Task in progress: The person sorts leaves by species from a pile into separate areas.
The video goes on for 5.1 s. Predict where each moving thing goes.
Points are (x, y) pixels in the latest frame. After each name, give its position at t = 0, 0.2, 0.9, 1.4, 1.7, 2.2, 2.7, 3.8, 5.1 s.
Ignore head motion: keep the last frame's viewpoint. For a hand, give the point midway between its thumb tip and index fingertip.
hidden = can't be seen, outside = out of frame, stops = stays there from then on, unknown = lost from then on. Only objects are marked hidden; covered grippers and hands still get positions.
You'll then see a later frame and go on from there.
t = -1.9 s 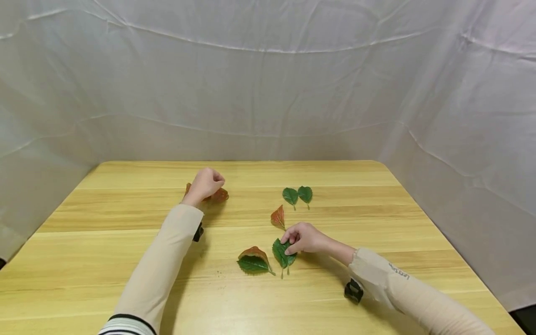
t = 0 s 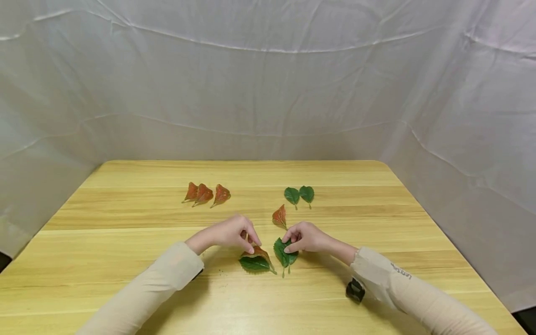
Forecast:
green leaf: (290, 253) (290, 253) (290, 249) (292, 243) (293, 225) (309, 197) (320, 186) (321, 193) (323, 193)
left hand: (259, 249) (260, 255) (257, 262) stops
right hand: (286, 248) (286, 249) (286, 250) (290, 241) (295, 227) (311, 201) (324, 189) (325, 193) (316, 204)

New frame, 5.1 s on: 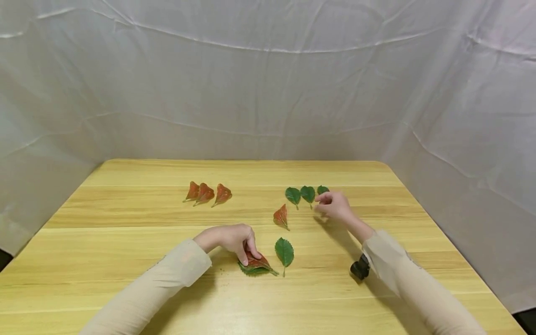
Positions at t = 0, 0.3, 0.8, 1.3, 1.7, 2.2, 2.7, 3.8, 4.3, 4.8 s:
large orange-red leaf: (256, 262) (256, 261) (257, 263) (256, 263) (256, 262) (256, 260) (253, 265) (257, 233) (242, 218) (214, 202)
left hand: (256, 262) (256, 262) (256, 262) (256, 262) (256, 261) (251, 258) (246, 259) (249, 236) (238, 220) (211, 201)
right hand: (317, 205) (310, 214) (297, 229) (287, 246) stops

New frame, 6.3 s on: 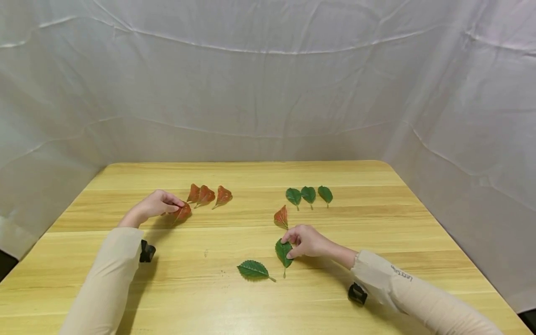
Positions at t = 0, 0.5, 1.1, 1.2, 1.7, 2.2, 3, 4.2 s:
left hand: (182, 207) (184, 208) (180, 200) (180, 198) (198, 200) (218, 215) (237, 242) (251, 267)

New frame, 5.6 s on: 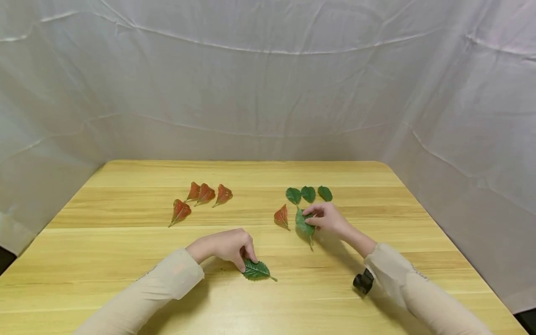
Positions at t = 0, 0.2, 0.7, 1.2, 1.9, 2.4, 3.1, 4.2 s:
green leaf: (305, 223) (313, 213) (329, 198) (338, 190) (340, 191) stops
left hand: (253, 268) (252, 268) (253, 268) (253, 268) (253, 267) (253, 267) (253, 266) (252, 252)
right hand: (306, 219) (315, 210) (333, 196) (341, 190) (344, 190) (343, 193) (335, 191) (293, 223)

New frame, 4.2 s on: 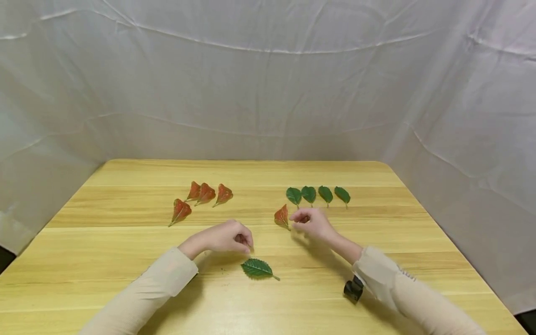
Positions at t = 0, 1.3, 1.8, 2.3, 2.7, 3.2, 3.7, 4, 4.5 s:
orange-red leaf: (281, 217) (281, 217) (281, 217) (282, 217) (281, 222) (282, 224) (279, 211) (275, 212) (255, 208)
left hand: (252, 252) (266, 219) (278, 212) (281, 216) (279, 223) (274, 225) (277, 216) (274, 208) (254, 207)
right hand: (293, 223) (268, 269) stops

